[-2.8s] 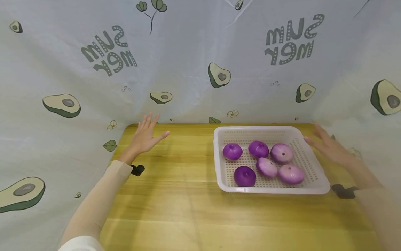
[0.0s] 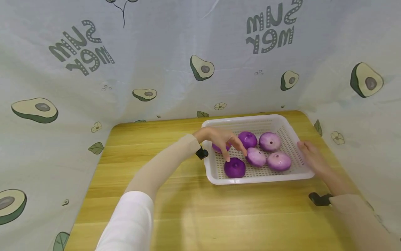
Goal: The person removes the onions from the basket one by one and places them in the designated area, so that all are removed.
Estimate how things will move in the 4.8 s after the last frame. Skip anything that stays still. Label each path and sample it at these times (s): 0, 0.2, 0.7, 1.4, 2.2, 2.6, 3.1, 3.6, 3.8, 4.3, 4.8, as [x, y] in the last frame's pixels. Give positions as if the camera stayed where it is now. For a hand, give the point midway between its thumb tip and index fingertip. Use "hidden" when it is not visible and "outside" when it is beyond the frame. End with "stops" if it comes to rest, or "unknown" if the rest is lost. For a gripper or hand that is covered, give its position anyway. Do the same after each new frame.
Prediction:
dark purple onion: [235, 168] [235, 168] [235, 168] [234, 168] [237, 168] [240, 164] [241, 157] [237, 148] [230, 142] [204, 127] [176, 125]
left hand: [246, 159] [247, 162] [248, 167] [244, 170] [247, 170] [250, 166] [252, 158] [247, 149] [241, 142] [214, 127] [185, 124]

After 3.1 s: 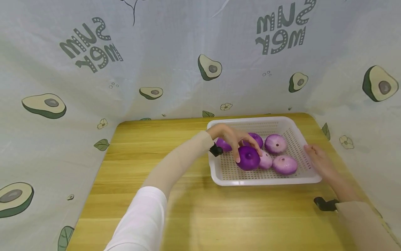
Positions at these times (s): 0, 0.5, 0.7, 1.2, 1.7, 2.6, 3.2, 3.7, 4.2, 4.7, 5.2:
dark purple onion: [248, 158] [244, 149] [237, 144] [211, 128] [182, 124] [151, 132] [148, 139] [146, 141] [150, 141] stops
left hand: [258, 160] [254, 150] [248, 144] [221, 127] [191, 123] [160, 131] [155, 137] [154, 138] [150, 134] [164, 119] [186, 115]

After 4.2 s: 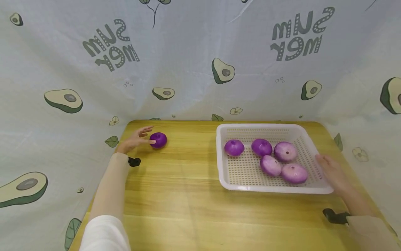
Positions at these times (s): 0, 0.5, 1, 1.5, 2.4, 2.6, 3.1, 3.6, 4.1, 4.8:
left hand: [160, 134] [175, 120] [198, 116] [222, 123] [270, 144] [274, 148] [278, 155] [279, 160] [283, 164] [285, 167]

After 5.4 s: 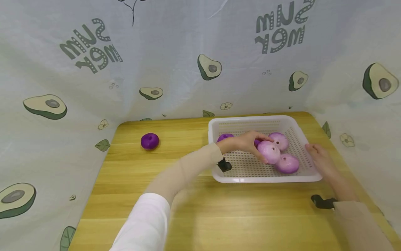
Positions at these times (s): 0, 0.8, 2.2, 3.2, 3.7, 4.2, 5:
pale purple onion: [269, 152] [225, 122] [163, 124] [141, 149] [137, 158] [137, 161] [142, 161]
left hand: [278, 153] [234, 121] [172, 121] [149, 149] [145, 157] stops

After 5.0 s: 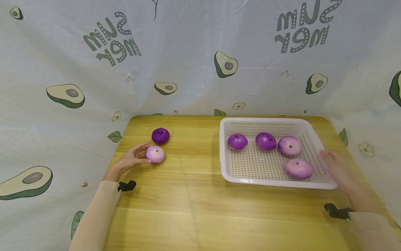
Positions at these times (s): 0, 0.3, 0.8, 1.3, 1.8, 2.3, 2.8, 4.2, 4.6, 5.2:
left hand: [156, 153] [155, 152] [155, 138] [180, 124] [210, 118] [239, 123] [269, 128] [305, 163] [308, 167] [311, 170]

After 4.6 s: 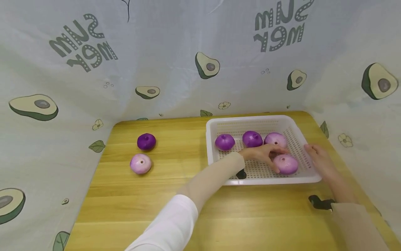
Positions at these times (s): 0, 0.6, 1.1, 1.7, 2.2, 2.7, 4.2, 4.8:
pale purple onion: [286, 165] [287, 167] [287, 167] [286, 159] [275, 144] [249, 123] [179, 121] [176, 128]
left hand: [293, 163] [296, 165] [297, 168] [296, 159] [284, 143] [259, 121] [186, 118] [183, 126]

